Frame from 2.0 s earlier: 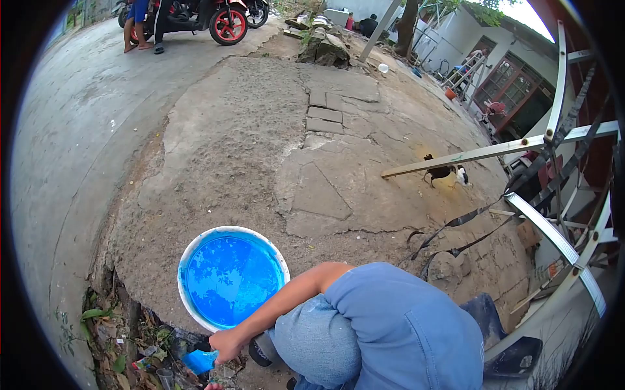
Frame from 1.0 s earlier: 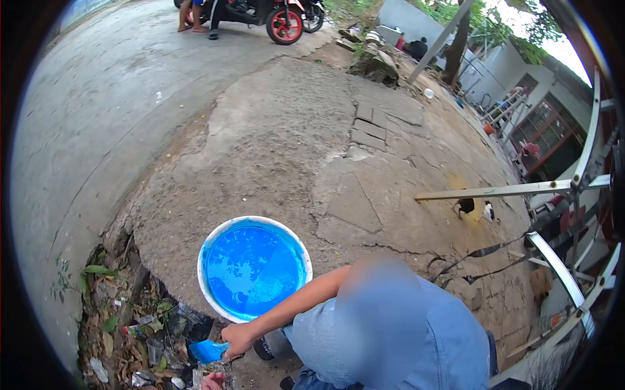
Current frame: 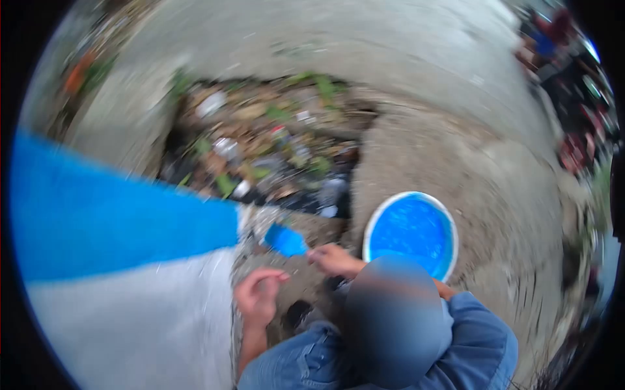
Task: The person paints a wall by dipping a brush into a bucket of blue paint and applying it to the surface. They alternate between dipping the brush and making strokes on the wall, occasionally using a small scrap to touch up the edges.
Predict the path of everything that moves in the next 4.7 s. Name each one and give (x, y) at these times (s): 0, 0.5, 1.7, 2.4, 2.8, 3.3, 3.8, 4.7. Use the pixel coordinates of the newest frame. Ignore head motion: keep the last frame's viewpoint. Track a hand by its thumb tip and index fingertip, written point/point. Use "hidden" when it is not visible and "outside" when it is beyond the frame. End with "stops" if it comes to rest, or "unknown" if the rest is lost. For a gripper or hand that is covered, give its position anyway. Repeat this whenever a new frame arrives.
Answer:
blue paintbrush: (291, 244) (246, 246) (179, 238) (244, 232) (218, 230) (221, 240) (293, 223) (336, 224)
left hand: (270, 277)/(277, 276) (249, 312)/(253, 306) (257, 309)/(260, 304) (271, 307)/(274, 302) (269, 308)/(273, 304) (279, 289)/(282, 288) (311, 266)/(311, 268) (334, 251)/(333, 256)
right hand: (307, 252)/(308, 263) (265, 253)/(271, 264) (213, 261)/(217, 273) (259, 239)/(269, 248) (236, 239)/(248, 248) (253, 251)/(264, 262) (298, 263)/(314, 251) (326, 243)/(343, 246)

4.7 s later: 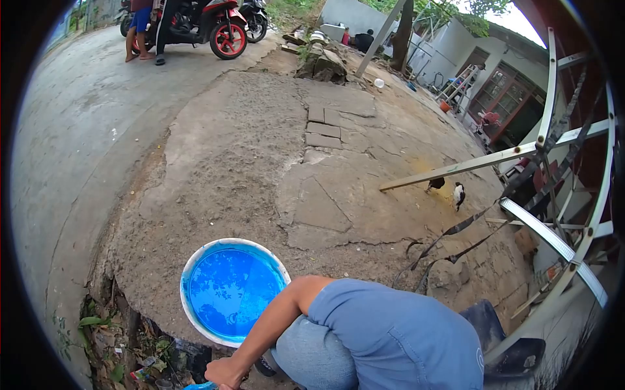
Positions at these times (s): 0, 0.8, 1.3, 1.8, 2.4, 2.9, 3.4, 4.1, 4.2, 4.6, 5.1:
blue paintbrush: (203, 386) outside (213, 332) (226, 328) (226, 332) (225, 334) (226, 335) (224, 332) (224, 333) (226, 334) (223, 328)
left hand: (229, 389)/(236, 386) outside (246, 382)/outside (250, 379)/(263, 388) stops
right hand: outside/(225, 379) outside (232, 330)/(237, 320) (237, 322)/(239, 312) (233, 320)/(228, 315) (229, 319)/(230, 316) (228, 320)/(230, 318) (230, 319)/(230, 317) (228, 320)/(229, 318) (229, 321)/(232, 319) (227, 314)/(229, 310)

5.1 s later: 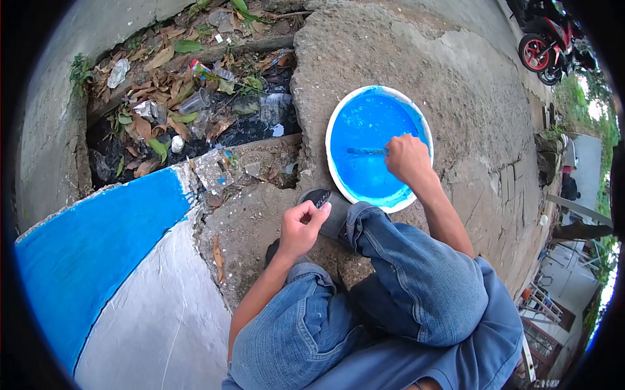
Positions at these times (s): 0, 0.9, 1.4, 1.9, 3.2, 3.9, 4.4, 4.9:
blue paintbrush: (368, 151) (393, 161) (385, 155) (330, 157) hidden hidden (167, 210) (109, 236)
right hand: (393, 153)/(396, 154) (409, 189)/(402, 183) (396, 173)/(394, 183) (355, 168)/(362, 185) unknown

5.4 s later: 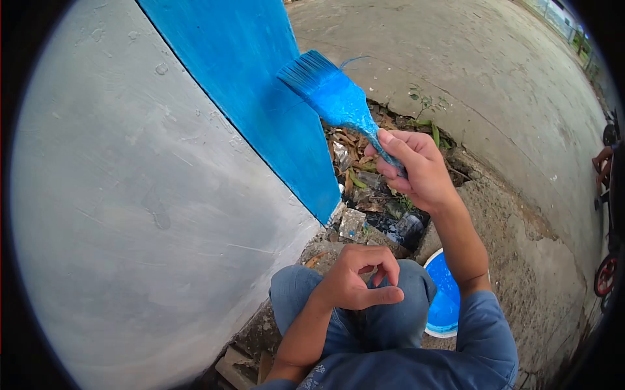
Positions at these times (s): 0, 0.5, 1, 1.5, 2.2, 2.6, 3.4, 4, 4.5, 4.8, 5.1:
blue paintbrush: (340, 102) (337, 212) (338, 200) (344, 156) (338, 215) (325, 179) (317, 181) (332, 215) (324, 195) (320, 179) (325, 118)
left hand: (403, 298)/(391, 281) (403, 314)/(385, 295) (400, 317)/(384, 296) (401, 307)/(383, 287) (401, 309)/(387, 287) (399, 313)/(386, 291) (400, 318)/(386, 297) stops
right hand: (380, 137)/(366, 159) (352, 223)/(349, 234) (349, 207)/(352, 220) (369, 183)/(360, 196) (349, 223)/(351, 232) (348, 190)/(347, 206) (342, 204)/(339, 214) (345, 223)/(346, 233) (345, 207)/(342, 219) (351, 195)/(346, 210) (372, 160)/(354, 178)

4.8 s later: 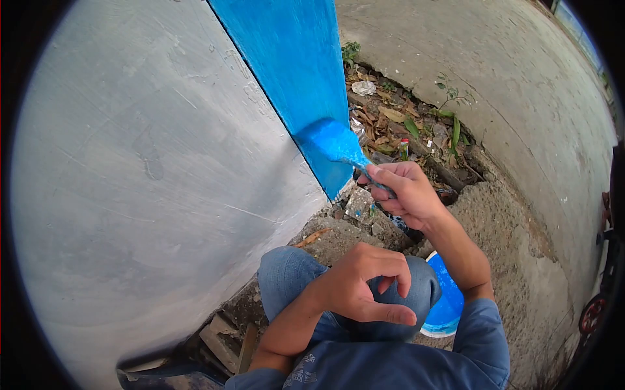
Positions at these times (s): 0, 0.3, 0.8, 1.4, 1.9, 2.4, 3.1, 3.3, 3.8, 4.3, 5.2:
blue paintbrush: (340, 145) (360, 71) (332, 140) (339, 168) (334, 94) (328, 126) (351, 165) (351, 124) (348, 96) (364, 188) (367, 161)
left hand: (409, 322)/(397, 293) (411, 319)/(398, 291) (405, 321)/(394, 291) (411, 317)/(399, 289) (412, 315)/(400, 288) (403, 319)/(391, 289) (410, 317)/(398, 289) (410, 318)/(398, 290) (403, 325)/(387, 294) (391, 326)/(381, 289) (351, 283)/(341, 259)
right hand: (371, 167)/(362, 184) (408, 126)/(383, 144) (359, 172)/(353, 185) (356, 184)/(354, 196) (382, 131)/(364, 153) (357, 166)/(352, 176) (365, 179)/(364, 191) (376, 153)/(369, 168) (376, 133)/(364, 143) (371, 201)/(370, 208) (384, 183)/(379, 192)

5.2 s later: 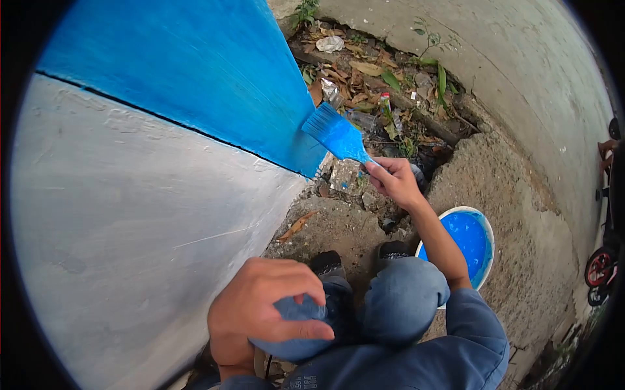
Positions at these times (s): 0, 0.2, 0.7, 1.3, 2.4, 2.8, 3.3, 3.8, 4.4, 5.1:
blue paintbrush: (342, 137) (337, 155) (341, 162) (341, 157) (339, 159) (340, 169) (339, 161) (345, 148) (342, 159) (337, 95)
left hand: (334, 338)/(318, 301) (344, 286)/(337, 272) (374, 263)/(372, 259) (369, 257)/(367, 254) (369, 254)/(365, 252) (369, 256)/(366, 253) (371, 260)/(367, 257) stops
right hand: (368, 164)/(362, 174) (355, 173)/(351, 181) (352, 173)/(358, 183) (358, 176)/(355, 188) (356, 177)/(354, 189) (354, 184)/(354, 191) (349, 172)/(354, 177) (361, 171)/(356, 176) (353, 170)/(358, 179) (375, 137)/(373, 159)

